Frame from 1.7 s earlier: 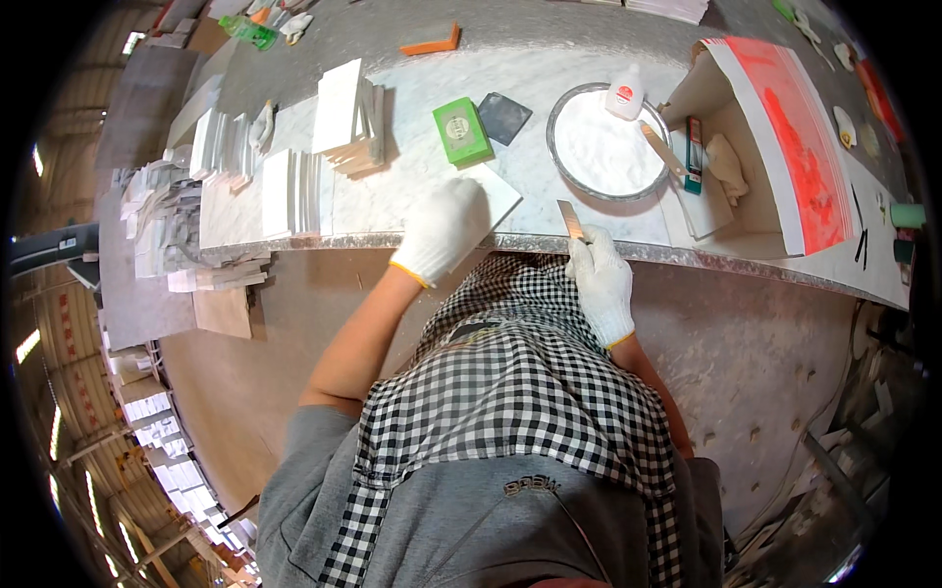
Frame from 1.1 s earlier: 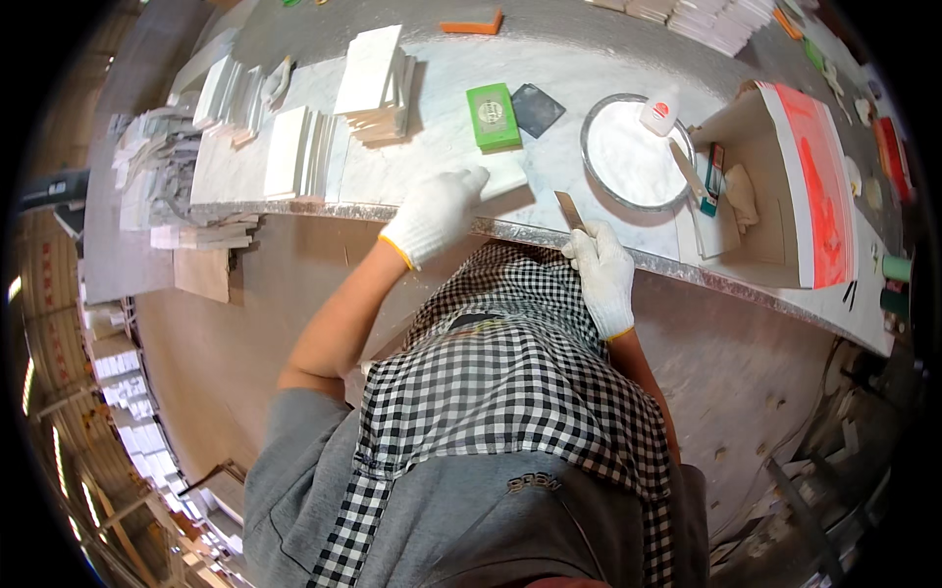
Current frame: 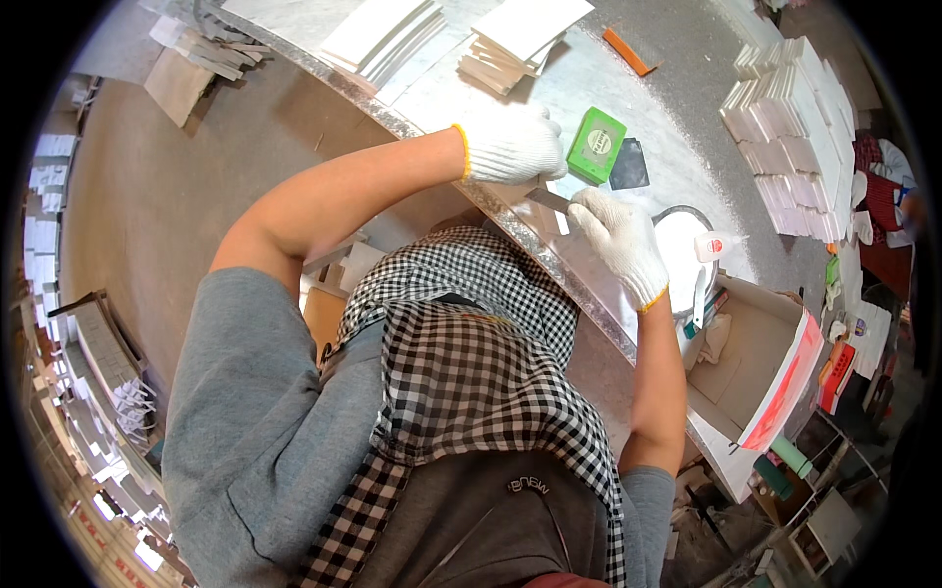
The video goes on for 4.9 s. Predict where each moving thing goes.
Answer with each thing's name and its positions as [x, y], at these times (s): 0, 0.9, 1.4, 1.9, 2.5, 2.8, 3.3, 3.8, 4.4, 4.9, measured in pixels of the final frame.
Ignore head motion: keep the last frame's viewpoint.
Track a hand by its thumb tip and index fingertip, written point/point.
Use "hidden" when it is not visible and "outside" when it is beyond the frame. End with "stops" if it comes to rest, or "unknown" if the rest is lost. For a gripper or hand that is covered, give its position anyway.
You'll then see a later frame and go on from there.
white marble tile: [518, 191] [519, 192] [519, 194] [518, 195] [515, 194] [529, 196] [554, 221] [556, 224] [573, 236] [565, 237]
flat metal scraper blade: [552, 201] [554, 208] [559, 216] [558, 220] [554, 216] [586, 246] [614, 211] [592, 191] [611, 199] [586, 223]
left hand: [535, 170]/[533, 173] [536, 172]/[530, 173] [537, 176]/[533, 174] [537, 177]/[532, 175] [536, 172]/[530, 172] [532, 173]/[530, 172] [527, 217]/[561, 203] [568, 235]/[604, 199] [584, 233]/[605, 214] [572, 241]/[604, 204]
right hand: [574, 210]/[577, 214] [577, 221]/[577, 221] [579, 229]/[581, 231] [577, 234]/[579, 236] [573, 234]/[573, 236] [597, 264]/[582, 274] [603, 234]/[586, 224] [600, 220]/[583, 209] [614, 225]/[598, 222] [593, 247]/[576, 248]

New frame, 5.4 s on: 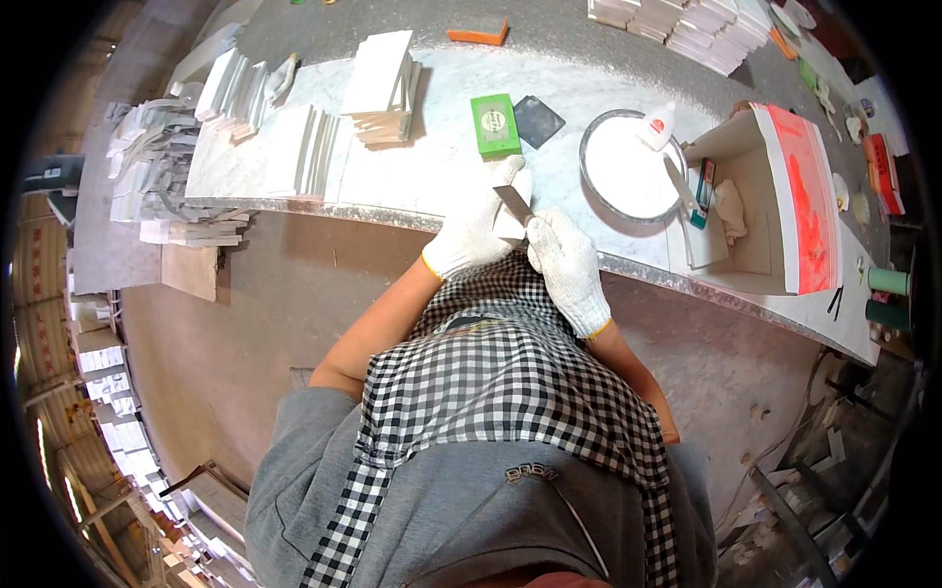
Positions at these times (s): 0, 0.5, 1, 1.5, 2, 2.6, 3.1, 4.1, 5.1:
white marble tile: [511, 215] [514, 214] [513, 199] [515, 195] [501, 220] [469, 213] [476, 190] [449, 221] [482, 201]
flat metal scraper blade: [515, 206] [522, 206] [518, 218] [517, 239] [534, 227] [552, 215] [538, 197] [554, 136] [521, 87]
left hand: [530, 215]/[520, 161] [531, 216]/[522, 162] [527, 213]/[516, 155] [523, 209]/[514, 150] [519, 213]/[535, 176] [509, 182]/[498, 184] [506, 204]/[464, 167] [475, 192]/[468, 184] [513, 207]/[454, 171]
right hand: [532, 219]/[525, 230] [537, 217]/[528, 230] [538, 232]/[527, 243] [539, 247]/[530, 259] [552, 221]/[546, 197] [561, 243]/[551, 233] [547, 223]/[544, 195] [512, 175]/[535, 143] [473, 145]/[513, 94]

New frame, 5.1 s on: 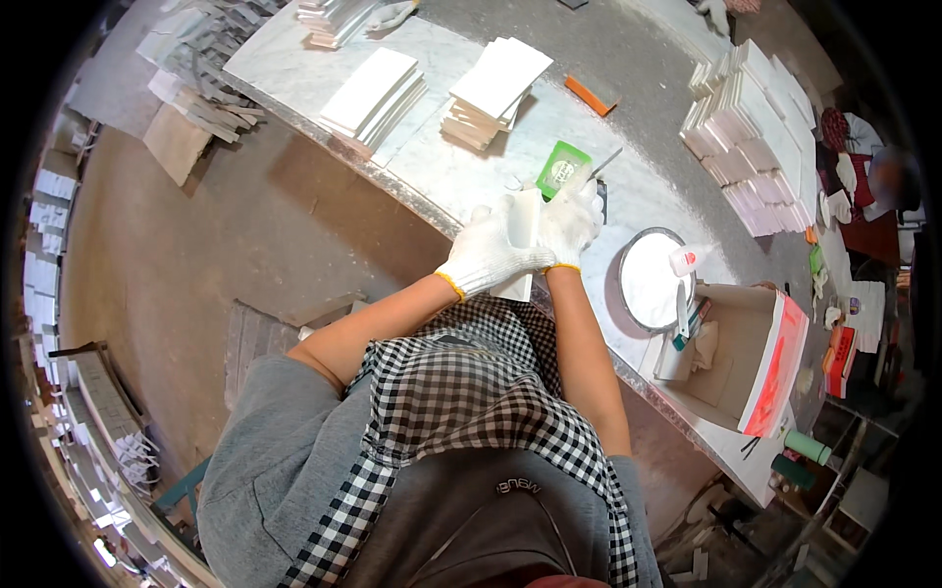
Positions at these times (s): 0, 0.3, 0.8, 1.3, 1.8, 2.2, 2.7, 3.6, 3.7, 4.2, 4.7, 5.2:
white marble tile: [520, 243] [493, 238] [489, 237] [497, 241] [511, 260] [512, 260] [507, 255] [515, 235] [514, 232] [502, 232] [510, 236] [514, 230]
flat metal scraper blade: [603, 165] [611, 166] [582, 230] [590, 220] [622, 209] [625, 217] [626, 227] [627, 209] [621, 201] [614, 197] [616, 189] [638, 213]
green sanding block: [564, 171] [559, 168] [529, 234] [548, 228] [586, 206] [588, 214] [578, 222] [571, 223] [559, 218] [543, 217] [557, 220] [593, 219]
left hand: [548, 264]/[506, 201] [509, 235]/[499, 209] [497, 205]/[504, 199] [509, 215]/[510, 197] [524, 237]/[527, 220] [526, 237]/[531, 217] [525, 239]/[525, 220] [521, 246]/[518, 225] [524, 244]/[520, 224] [520, 237]/[518, 215] [510, 248]/[516, 233] [513, 243]/[517, 224]
right hand: [533, 187]/[592, 165] [533, 188]/[590, 168] [521, 256]/[555, 222] [534, 247]/[559, 211] [565, 228]/[593, 201] [564, 236]/[594, 208] [551, 242]/[599, 215] [553, 238]/[599, 211] [545, 239]/[592, 210] [524, 242]/[584, 207] [541, 246]/[584, 203] [581, 234]/[614, 210]

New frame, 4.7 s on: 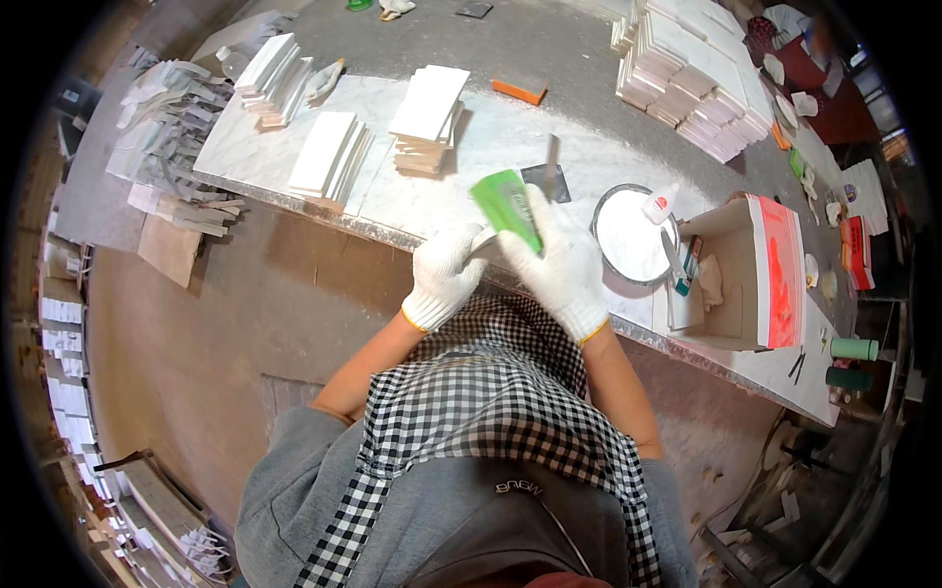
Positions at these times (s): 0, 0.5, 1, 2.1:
flat metal scraper blade: [552, 162] [589, 178] [559, 211] [500, 222]
green sanding block: [508, 209] [549, 198] [521, 227] [538, 197]
left hand: [484, 251]/[484, 236] [484, 245]/[482, 227] [482, 232]/[483, 216] [431, 201]/[453, 192]
right hand: [501, 236]/[530, 186] [541, 215]/[568, 184] [516, 242]/[539, 211] [495, 253]/[493, 242]

